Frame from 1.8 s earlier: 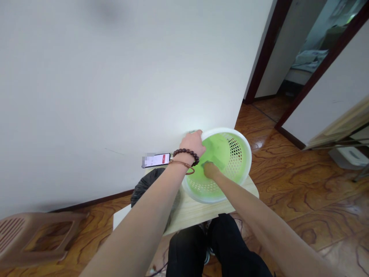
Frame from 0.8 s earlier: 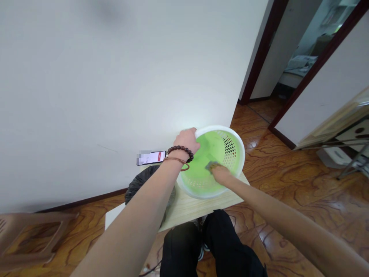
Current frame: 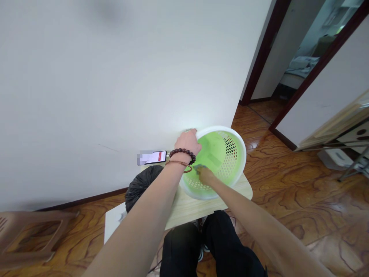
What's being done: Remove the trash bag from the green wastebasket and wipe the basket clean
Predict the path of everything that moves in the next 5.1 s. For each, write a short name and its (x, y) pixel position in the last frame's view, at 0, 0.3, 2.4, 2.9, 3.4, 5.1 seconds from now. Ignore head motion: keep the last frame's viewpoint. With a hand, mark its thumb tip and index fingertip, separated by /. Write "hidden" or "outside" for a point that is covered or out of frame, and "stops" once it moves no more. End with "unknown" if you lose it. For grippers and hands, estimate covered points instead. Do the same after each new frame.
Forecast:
green plastic wastebasket with white rim: (213, 162) (211, 162) (234, 226) (234, 227) (230, 225) (240, 236)
small gray cleaning cloth: (198, 168) (193, 174) hidden hidden (195, 211) hidden
left hand: (195, 143)/(197, 135) (193, 147)/(194, 140) outside/(206, 260) outside/(206, 263) outside/(207, 261) outside/(209, 268)
right hand: (202, 171)/(197, 169) (196, 178)/(192, 175) unknown

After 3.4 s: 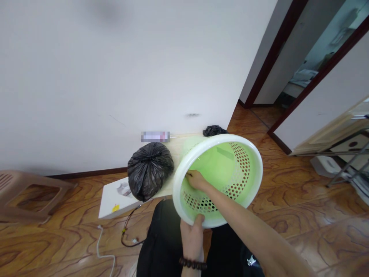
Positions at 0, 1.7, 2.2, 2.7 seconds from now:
green plastic wastebasket with white rim: (217, 178) (224, 183) (217, 181) (219, 180)

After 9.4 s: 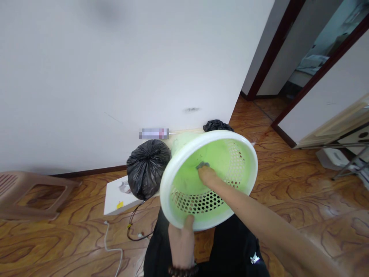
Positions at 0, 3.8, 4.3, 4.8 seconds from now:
small gray cleaning cloth: (202, 165) (188, 176) hidden hidden
left hand: (192, 214)/(183, 200) (194, 222)/(188, 206) (195, 223)/(194, 212) (191, 220)/(189, 208)
right hand: (197, 176)/(194, 176) (189, 177)/(185, 177) (186, 181)/(183, 179) unknown

